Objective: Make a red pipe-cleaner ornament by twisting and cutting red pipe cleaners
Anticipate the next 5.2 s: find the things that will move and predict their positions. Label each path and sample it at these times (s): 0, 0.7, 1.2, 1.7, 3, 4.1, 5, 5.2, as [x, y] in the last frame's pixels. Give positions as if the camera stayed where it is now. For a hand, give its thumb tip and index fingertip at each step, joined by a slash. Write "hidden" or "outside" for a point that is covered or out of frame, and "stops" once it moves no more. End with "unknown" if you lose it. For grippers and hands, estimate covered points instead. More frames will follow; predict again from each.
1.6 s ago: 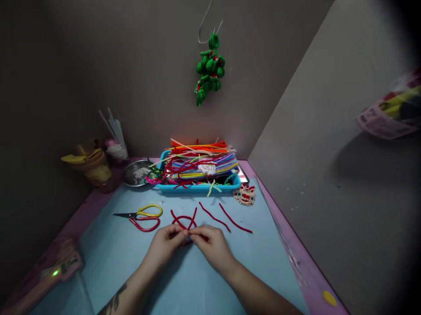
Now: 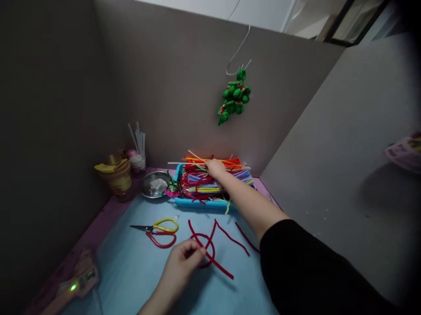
red pipe-cleaner loop ornament: [205, 249] [203, 249] [202, 249] [201, 250] [202, 253] [207, 253] [210, 257] [209, 256]
long red pipe cleaner: hidden hidden hidden hidden [217, 226] [233, 248] [221, 272] [234, 242]
bunch of orange, red and cream pipe cleaners: [214, 164] [210, 152] [210, 162] [216, 162] stops
left hand: [209, 249]/[201, 259] [205, 246]/[199, 255] [203, 243]/[197, 254] [203, 244]/[198, 254] [191, 239]/[191, 234] [198, 248]/[188, 256] [218, 264]/[216, 272] [215, 263]/[209, 270]
right hand: [207, 170]/[205, 168] [215, 154]/[212, 152] [204, 162]/[202, 161] [201, 186]/[196, 184] [231, 224]/[225, 225] [277, 249]/[267, 249] [243, 239]/[239, 243] [264, 223]/[262, 225]

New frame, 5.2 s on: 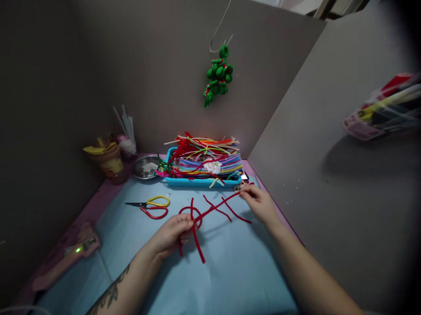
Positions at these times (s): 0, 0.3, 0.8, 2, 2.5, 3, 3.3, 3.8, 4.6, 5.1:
red pipe-cleaner loop ornament: [191, 219] [188, 217] [184, 214] [185, 215] [188, 216] stops
long red pipe cleaner: [214, 208] [203, 176] [193, 169] [231, 181] [194, 234] [201, 242] [202, 242] [204, 239] [206, 238] [209, 240]
left hand: [196, 223]/[191, 229] [179, 205]/[179, 210] [170, 199]/[169, 201] [177, 202]/[173, 210] [187, 209]/[184, 214] [184, 207]/[181, 212] [187, 208]/[183, 214] [188, 210]/[184, 214] [190, 210]/[186, 215] [192, 212]/[187, 218]
right hand: [241, 193]/[239, 195] [231, 156]/[230, 159] [209, 151]/[209, 143] [226, 173]/[222, 174] [192, 225]/[188, 216] [194, 229]/[185, 215] [193, 228]/[186, 210] [198, 225]/[186, 211] [198, 225]/[186, 211] [197, 227]/[188, 214]

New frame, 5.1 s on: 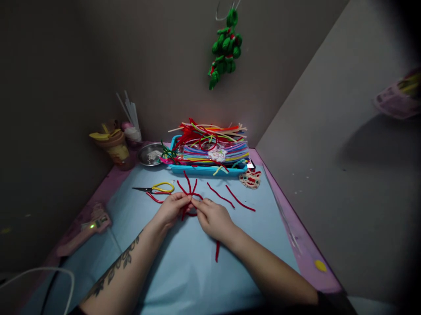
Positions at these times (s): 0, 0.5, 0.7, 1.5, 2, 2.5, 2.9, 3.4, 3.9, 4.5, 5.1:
red pipe-cleaner loop ornament: [192, 201] [194, 201] [197, 204] [200, 208] [188, 200] [188, 200] [188, 201] [192, 201] [192, 201] [196, 204] [198, 203]
long red pipe cleaner: [210, 223] [207, 227] [206, 232] [203, 251] [201, 212] [197, 214] [197, 213] [202, 219] [204, 221] [209, 230] [213, 232]
left hand: [194, 197]/[189, 202] [195, 197]/[189, 204] [199, 203]/[192, 210] [208, 218]/[199, 221] [183, 188]/[180, 195] [181, 189]/[177, 200] [184, 190]/[180, 198] [190, 194]/[185, 202] [193, 195]/[188, 203] [199, 204]/[193, 210] [202, 207]/[196, 211]
right hand: [199, 212]/[190, 199] [202, 202]/[201, 198] [208, 195]/[206, 192] [215, 187]/[213, 188] [197, 203]/[192, 210] [192, 209]/[192, 216] [194, 206]/[194, 205] [196, 209]/[193, 210] [199, 212]/[194, 205] [198, 213]/[201, 211] [197, 206]/[202, 209]

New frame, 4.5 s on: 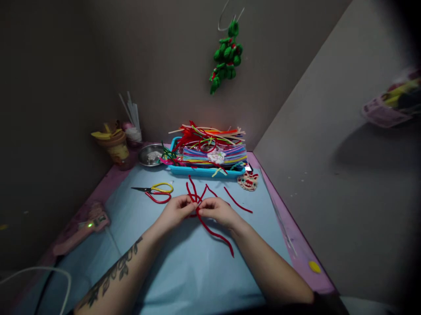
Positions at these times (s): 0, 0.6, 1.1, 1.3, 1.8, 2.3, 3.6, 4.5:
long red pipe cleaner: [208, 230] [211, 232] [212, 233] [213, 234] [214, 229] [213, 231] [200, 225] [204, 213]
left hand: [199, 204]/[193, 210] [201, 207]/[195, 212] [202, 207]/[195, 209] [203, 210]/[195, 212] [197, 204]/[195, 195] [201, 204]/[199, 207] [190, 194]/[181, 186] [199, 219]/[202, 211]
right hand: [197, 212]/[200, 212] [197, 205]/[201, 209] [198, 205]/[202, 210] [198, 209]/[203, 212] [203, 201]/[206, 206] [200, 204]/[203, 207] [192, 217]/[193, 217] [204, 206]/[204, 210]

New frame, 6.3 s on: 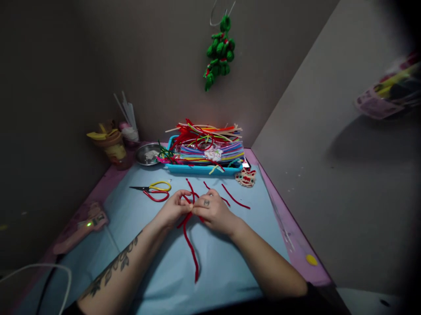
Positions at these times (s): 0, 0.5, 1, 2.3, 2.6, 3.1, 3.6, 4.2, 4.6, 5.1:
long red pipe cleaner: [187, 237] [197, 234] [205, 222] [193, 226] [197, 231] [199, 233] [199, 246] [205, 242] [201, 246] [208, 229]
left hand: [196, 206]/[190, 196] [195, 201]/[191, 191] [190, 197]/[185, 188] [189, 193]/[182, 185] [196, 197]/[188, 188] [200, 204]/[193, 191] [200, 213]/[196, 200] [200, 212]/[195, 200] [199, 215]/[197, 201] [197, 207]/[191, 186]
right hand: [199, 211]/[191, 214] [196, 201]/[197, 205] [201, 195]/[204, 199] [205, 192]/[206, 185] [203, 193]/[204, 198] [203, 193]/[205, 199] [201, 198]/[203, 202] [201, 198]/[204, 201] [199, 198]/[202, 203] [196, 204]/[195, 204]

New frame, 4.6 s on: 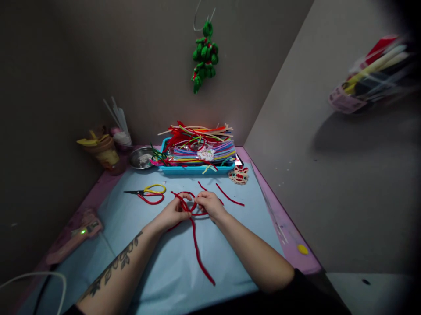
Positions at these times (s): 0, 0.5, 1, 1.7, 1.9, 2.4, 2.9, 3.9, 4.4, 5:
long red pipe cleaner: [196, 245] [203, 227] [204, 227] [201, 227] [197, 228] [186, 228] [179, 238] [187, 240] [189, 232] [191, 238]
left hand: [193, 214]/[191, 201] [192, 206]/[185, 186] [180, 196]/[180, 195] [190, 199]/[190, 201] [190, 199]/[186, 205] [179, 193]/[175, 202] [185, 199]/[179, 208] [192, 206]/[188, 211] [188, 200]/[183, 206] [191, 207]/[189, 210]
right hand: [194, 198]/[196, 202] [190, 204]/[189, 204] [194, 199]/[194, 203] [193, 197]/[195, 201] [196, 190]/[194, 197] [195, 198]/[196, 203] [199, 191]/[197, 189] [201, 190]/[204, 197] [199, 190]/[197, 195] [190, 198]/[193, 202]

